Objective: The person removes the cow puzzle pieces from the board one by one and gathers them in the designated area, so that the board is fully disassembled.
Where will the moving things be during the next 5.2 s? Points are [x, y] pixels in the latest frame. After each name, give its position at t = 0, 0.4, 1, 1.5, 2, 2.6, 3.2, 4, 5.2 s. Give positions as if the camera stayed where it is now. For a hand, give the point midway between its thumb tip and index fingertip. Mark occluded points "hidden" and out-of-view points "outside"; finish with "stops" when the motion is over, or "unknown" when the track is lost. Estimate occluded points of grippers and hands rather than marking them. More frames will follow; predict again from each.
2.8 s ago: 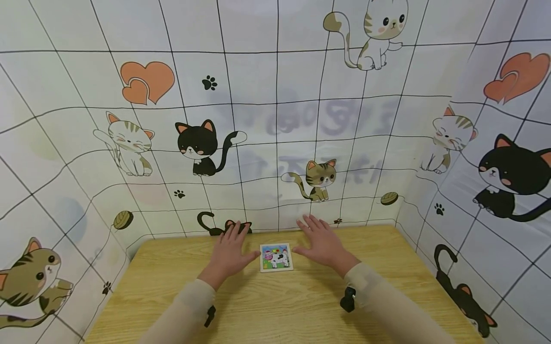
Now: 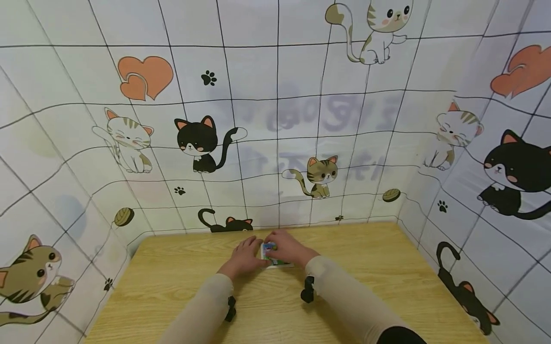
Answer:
blue and pink corner puzzle piece: [268, 247] [268, 246] [268, 246] [268, 246] [267, 246] [268, 245] [268, 244] [271, 241] [292, 238]
right hand: [268, 250] [267, 249] [268, 250] [268, 250] [267, 250] [268, 247] [268, 248] [274, 245] [298, 240]

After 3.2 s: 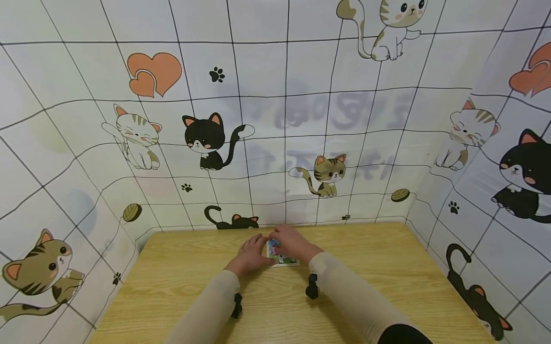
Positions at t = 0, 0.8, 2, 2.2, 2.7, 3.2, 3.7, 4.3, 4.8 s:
blue and pink corner puzzle piece: [274, 243] [277, 240] [299, 237] [301, 236] [308, 236] [309, 238] stops
right hand: [274, 246] [280, 243] [304, 238] [307, 238] [313, 237] [314, 240] stops

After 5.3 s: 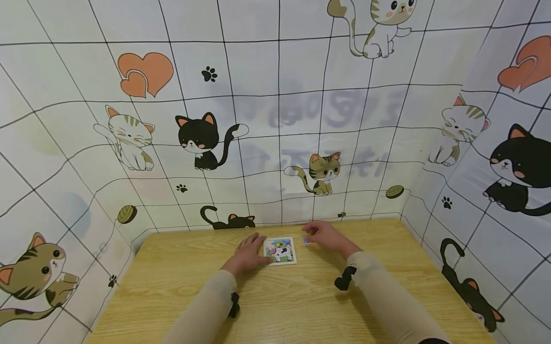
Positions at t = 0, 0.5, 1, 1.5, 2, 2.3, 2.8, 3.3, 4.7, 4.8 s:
right hand: [307, 235] [289, 240] [280, 243] [278, 248] [278, 248] [277, 248] [278, 248] [278, 246] [280, 240] [282, 239]

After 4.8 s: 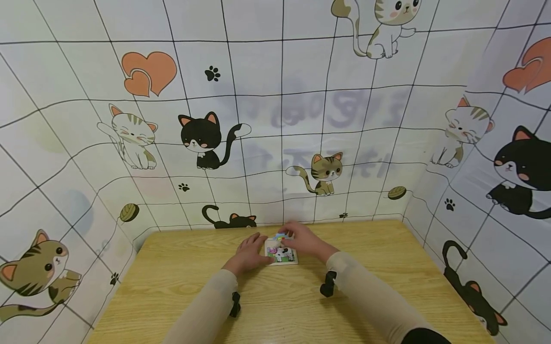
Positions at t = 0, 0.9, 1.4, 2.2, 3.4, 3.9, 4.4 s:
blue and yellow edge puzzle piece: [282, 236] [296, 231] [304, 230] [316, 230] [320, 236] stops
right hand: [283, 239] [299, 232] [307, 231] [320, 230] [323, 237] stops

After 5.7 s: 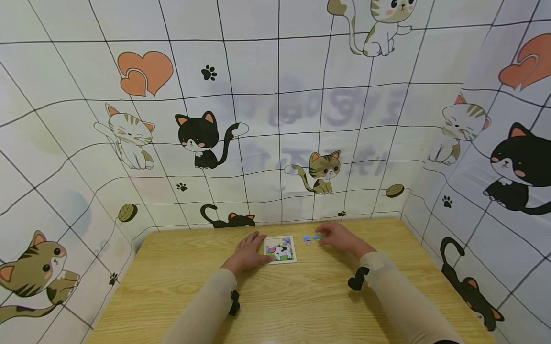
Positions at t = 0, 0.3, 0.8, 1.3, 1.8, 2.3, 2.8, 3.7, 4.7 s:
right hand: [320, 237] [313, 237] [297, 241] [288, 245] [287, 246] [288, 247] [288, 247] [288, 243] [290, 242]

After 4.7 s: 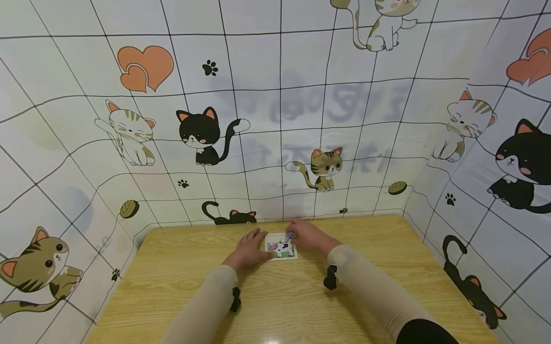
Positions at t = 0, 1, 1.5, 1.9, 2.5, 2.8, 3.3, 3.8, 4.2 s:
blue and white corner puzzle piece: [291, 235] [297, 231] [307, 230] [314, 228] [324, 227] [329, 226] [333, 225] [334, 228] [334, 231]
right hand: [292, 239] [300, 233] [308, 231] [316, 230] [327, 227] [332, 226] [336, 226] [337, 227] [338, 232]

